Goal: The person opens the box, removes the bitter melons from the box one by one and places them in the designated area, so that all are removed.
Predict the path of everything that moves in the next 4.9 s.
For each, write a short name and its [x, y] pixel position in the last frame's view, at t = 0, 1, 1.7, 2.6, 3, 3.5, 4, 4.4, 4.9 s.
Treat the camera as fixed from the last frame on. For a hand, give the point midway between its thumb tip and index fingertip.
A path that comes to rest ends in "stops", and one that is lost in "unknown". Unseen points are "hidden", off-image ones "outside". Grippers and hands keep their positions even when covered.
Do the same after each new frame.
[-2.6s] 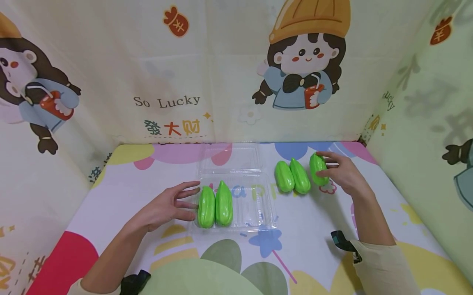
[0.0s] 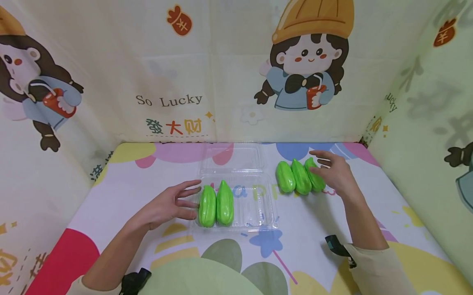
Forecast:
right hand: [311, 161] [279, 167] [256, 175] [232, 194] [226, 199] [221, 202] stops

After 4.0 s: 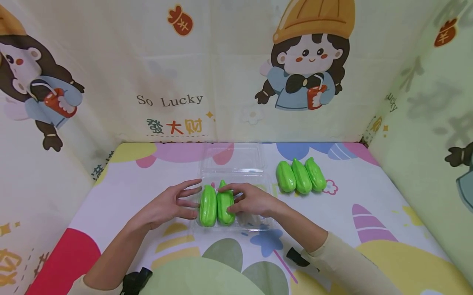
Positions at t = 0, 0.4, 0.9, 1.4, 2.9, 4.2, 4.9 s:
green toy bitter melon: [225, 204] [226, 204] [227, 204] [228, 203] [244, 196] [267, 182] [286, 171]
right hand: [221, 203] [220, 204] [221, 204] [222, 203] [241, 194] [268, 179] [287, 167]

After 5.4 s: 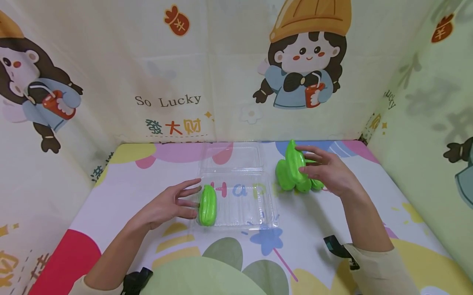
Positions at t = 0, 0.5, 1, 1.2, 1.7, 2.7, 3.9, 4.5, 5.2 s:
green toy bitter melon: [296, 163] [306, 159] [315, 159] [319, 159] [327, 160] [330, 166] [328, 173] stops
right hand: [299, 159] [310, 154] [318, 153] [322, 152] [328, 152] [334, 161] [329, 167] [329, 163] [327, 152]

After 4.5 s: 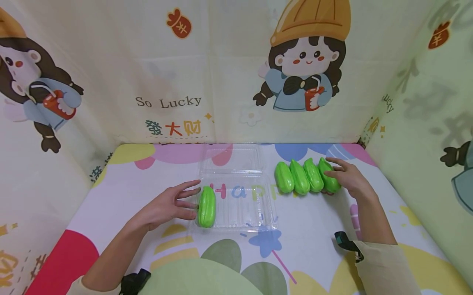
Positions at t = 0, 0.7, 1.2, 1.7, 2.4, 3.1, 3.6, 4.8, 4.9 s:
right hand: [328, 166] [326, 154] [290, 159] [265, 164] [223, 193] [208, 207] stops

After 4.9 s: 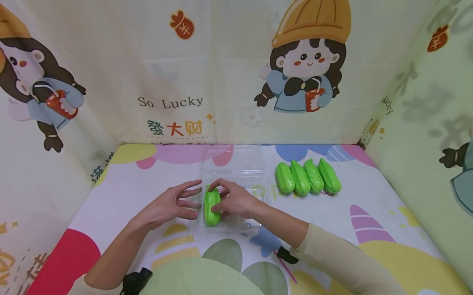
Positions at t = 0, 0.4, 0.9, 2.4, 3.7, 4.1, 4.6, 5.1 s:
green toy bitter melon: [212, 206] [215, 205] [224, 197] [272, 189] [312, 200] [320, 206] [323, 212] [322, 213]
right hand: [208, 204] [211, 201] [222, 192] [275, 186] [315, 197] [320, 204] [324, 210] [324, 211]

